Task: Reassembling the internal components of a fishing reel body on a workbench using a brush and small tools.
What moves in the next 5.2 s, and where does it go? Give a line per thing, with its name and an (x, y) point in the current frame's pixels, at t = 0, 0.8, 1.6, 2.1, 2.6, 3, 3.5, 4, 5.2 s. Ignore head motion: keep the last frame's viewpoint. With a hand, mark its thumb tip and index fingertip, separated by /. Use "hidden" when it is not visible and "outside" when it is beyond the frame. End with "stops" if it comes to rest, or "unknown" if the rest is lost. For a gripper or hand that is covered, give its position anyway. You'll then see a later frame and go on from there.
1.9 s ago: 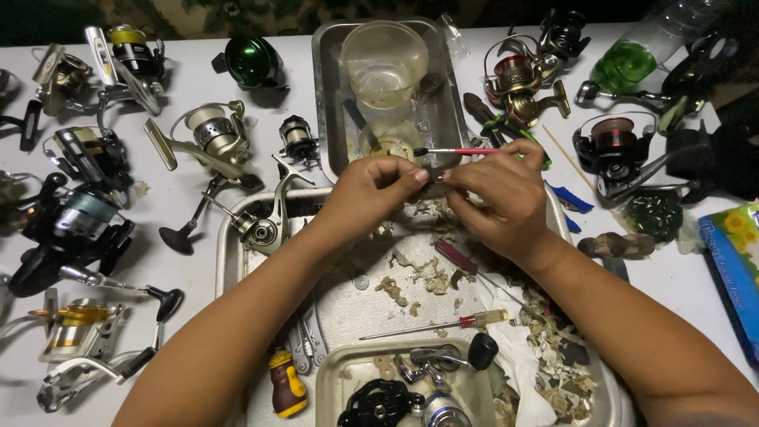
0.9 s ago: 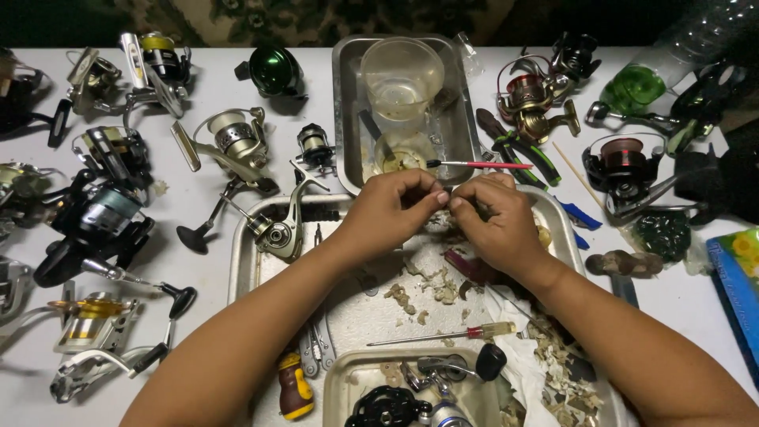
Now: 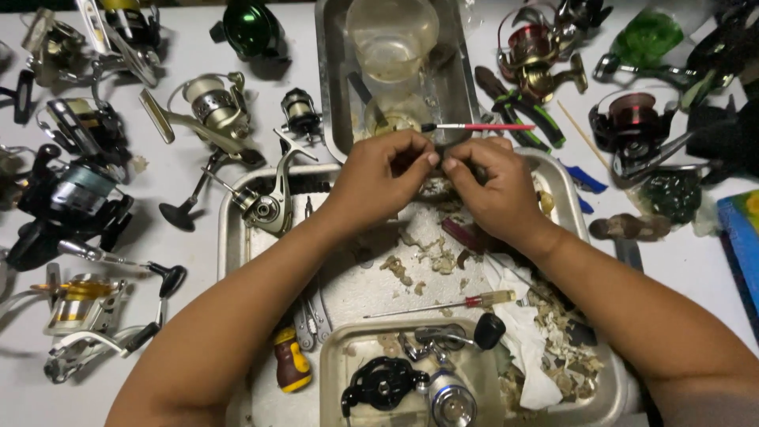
right hand: (446, 159)/(447, 169) (451, 160)/(450, 178) (447, 161)/(452, 180) (449, 163)/(452, 182) (450, 157)/(451, 178) (448, 160)/(450, 180) (446, 162)/(450, 182) (451, 163)/(458, 183) (455, 160)/(458, 186)

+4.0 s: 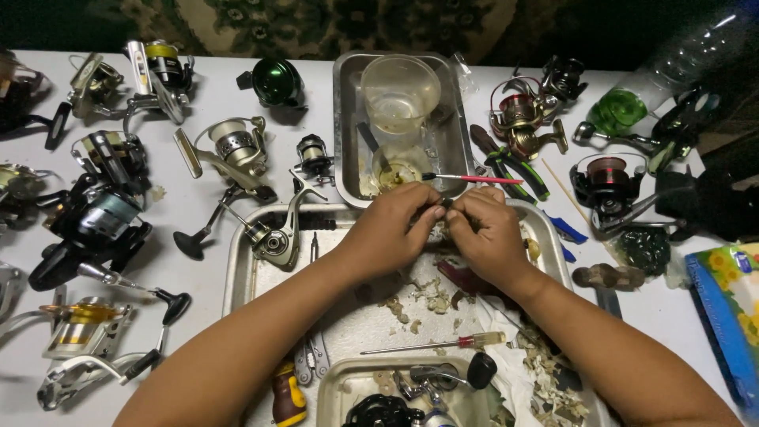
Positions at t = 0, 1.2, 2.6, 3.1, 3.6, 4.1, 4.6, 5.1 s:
right hand: (449, 210)/(454, 228) (452, 208)/(455, 231) (447, 213)/(449, 234) (450, 208)/(451, 227) (452, 207)/(453, 226) (452, 208)/(452, 231) (452, 207)/(448, 226) (453, 202)/(451, 210)

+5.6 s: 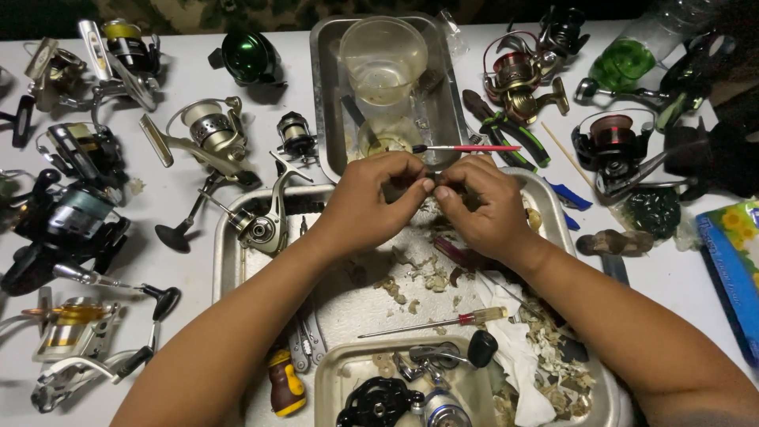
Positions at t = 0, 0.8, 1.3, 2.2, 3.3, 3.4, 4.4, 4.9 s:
right hand: (437, 185)/(439, 192) (440, 187)/(448, 208) (439, 187)/(446, 208) (440, 184)/(444, 201) (440, 181)/(439, 197) (439, 182)/(441, 199) (434, 190)/(439, 206) (441, 183)/(443, 200)

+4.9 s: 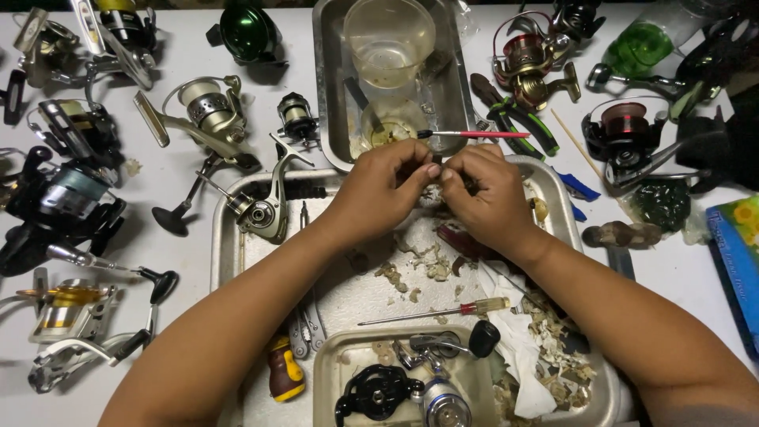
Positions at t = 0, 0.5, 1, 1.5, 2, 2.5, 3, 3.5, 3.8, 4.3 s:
right hand: (446, 169)/(447, 187) (444, 168)/(447, 186) (444, 172)/(447, 188) (440, 177)/(448, 194) (447, 172)/(450, 189) (449, 169)/(452, 187) (446, 170)/(448, 188) (446, 174)/(450, 193) (445, 174)/(450, 193) (445, 163)/(442, 166)

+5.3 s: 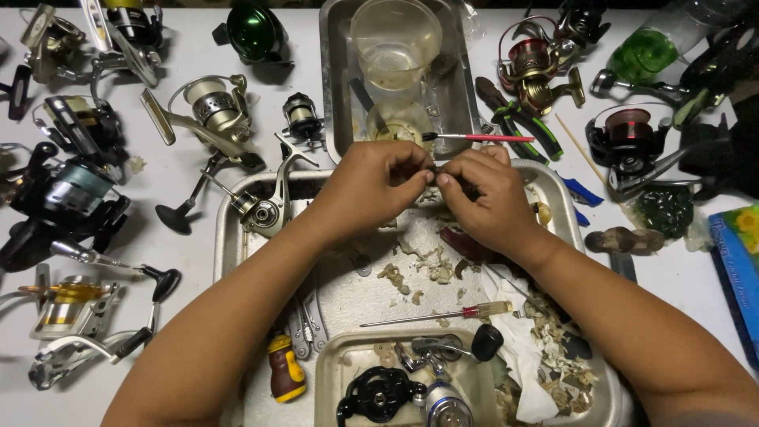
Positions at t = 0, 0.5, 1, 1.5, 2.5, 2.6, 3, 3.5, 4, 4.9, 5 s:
small dark sandpaper strip: (434, 170) (438, 173) (441, 164) (441, 166) (443, 162) (444, 159) (444, 163) (446, 163) (448, 160) (440, 158) (439, 155)
left hand: (428, 177)/(431, 173) (433, 178)/(438, 175) (435, 169)/(438, 170) (434, 172)/(434, 177) (434, 170)/(430, 181) (435, 167)/(434, 174) (436, 169)/(434, 178) (437, 169)/(433, 179) (437, 169)/(438, 178) (430, 158)/(434, 162) (429, 161)/(436, 165)
right hand: (441, 175)/(441, 183) (441, 179)/(446, 189) (449, 170)/(449, 189) (448, 171)/(449, 194) (445, 176)/(449, 199) (450, 168)/(449, 192) (447, 176)/(448, 198) (450, 172)/(454, 197) (452, 165)/(455, 189) (446, 169)/(447, 162) (445, 167)/(446, 161)

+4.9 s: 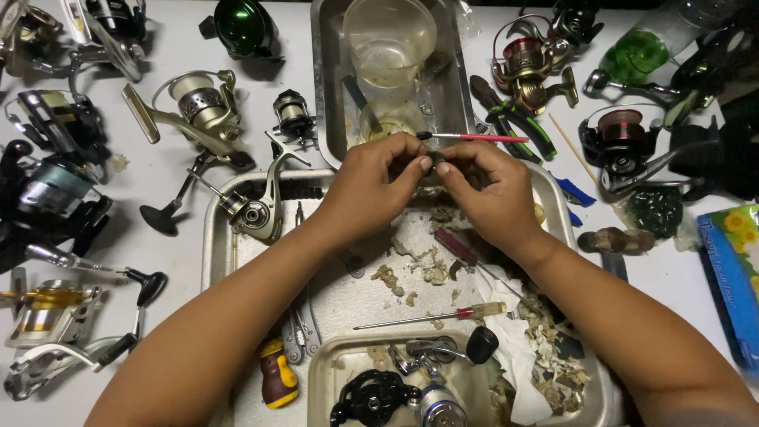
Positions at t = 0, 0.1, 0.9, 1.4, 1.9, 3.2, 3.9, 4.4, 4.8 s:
small metal reel part: (434, 163) (435, 160) (447, 190) (415, 220) (551, 214) (532, 186) hidden hidden (451, 188)
small dark sandpaper strip: (434, 157) (434, 154) (401, 168) hidden hidden hidden (412, 276) stops
crumpled stained tissue: hidden hidden (345, 274) (345, 274) (345, 274) (428, 259) (452, 202) (466, 184) (447, 196)
left hand: (424, 157)/(429, 161) (424, 159)/(430, 164) (396, 175)/(391, 177) (390, 223)/(391, 226) (450, 245)/(448, 241) (413, 250)/(421, 259) (423, 193)/(428, 187) (444, 183)/(451, 163) (437, 185)/(436, 178)
right hand: (441, 167)/(441, 161) (440, 165)/(440, 160) (452, 197)/(446, 182) (419, 228)/(420, 223) (557, 226)/(551, 209) (533, 191)/(535, 186) (461, 209)/(464, 162) (460, 190)/(471, 126) (448, 190)/(441, 201)

